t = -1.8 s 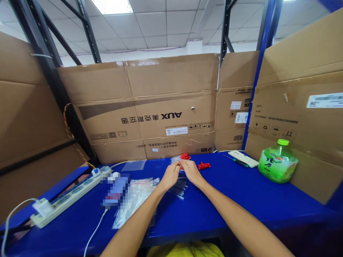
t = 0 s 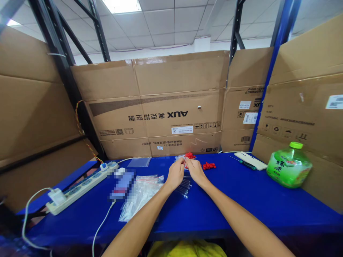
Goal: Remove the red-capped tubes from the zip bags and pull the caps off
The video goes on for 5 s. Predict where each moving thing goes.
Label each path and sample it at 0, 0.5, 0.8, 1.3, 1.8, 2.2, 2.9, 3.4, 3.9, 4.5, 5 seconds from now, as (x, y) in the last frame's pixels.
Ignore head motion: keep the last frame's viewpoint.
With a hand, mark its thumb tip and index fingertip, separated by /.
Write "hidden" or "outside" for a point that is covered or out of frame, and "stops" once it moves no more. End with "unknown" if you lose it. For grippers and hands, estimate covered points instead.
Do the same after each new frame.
clear thin tube with red cap: (184, 161) (188, 161) (187, 161) (186, 161) (186, 161) (191, 162) (189, 163) (190, 162) (186, 161) (191, 161) (191, 164)
left hand: (183, 164)/(186, 167) (187, 162)/(186, 167) (185, 162)/(187, 167) (185, 164)/(188, 168) (184, 165)/(186, 168) (191, 163)/(189, 170) (186, 164)/(186, 174) (188, 164)/(190, 170) (183, 165)/(187, 168) (189, 162)/(190, 170) (192, 166)/(191, 174)
right hand: (186, 158)/(187, 169) (191, 155)/(191, 166) (189, 156)/(190, 166) (188, 156)/(189, 167) (187, 158)/(185, 168) (192, 153)/(195, 164) (191, 156)/(190, 165) (193, 157)/(192, 166) (187, 157)/(185, 168) (191, 153)/(193, 165) (191, 153)/(194, 165)

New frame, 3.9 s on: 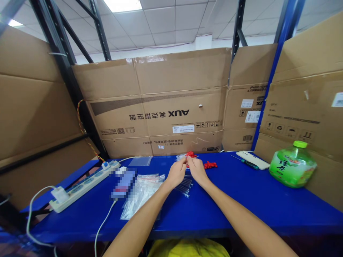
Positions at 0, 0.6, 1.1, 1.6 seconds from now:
left hand: (184, 164)/(188, 168) (190, 162)/(191, 169) (193, 165)/(192, 173) (179, 157)/(179, 161)
right hand: (188, 156)/(186, 167) (192, 152)/(194, 164) (192, 153)/(195, 164) (196, 152)/(190, 153)

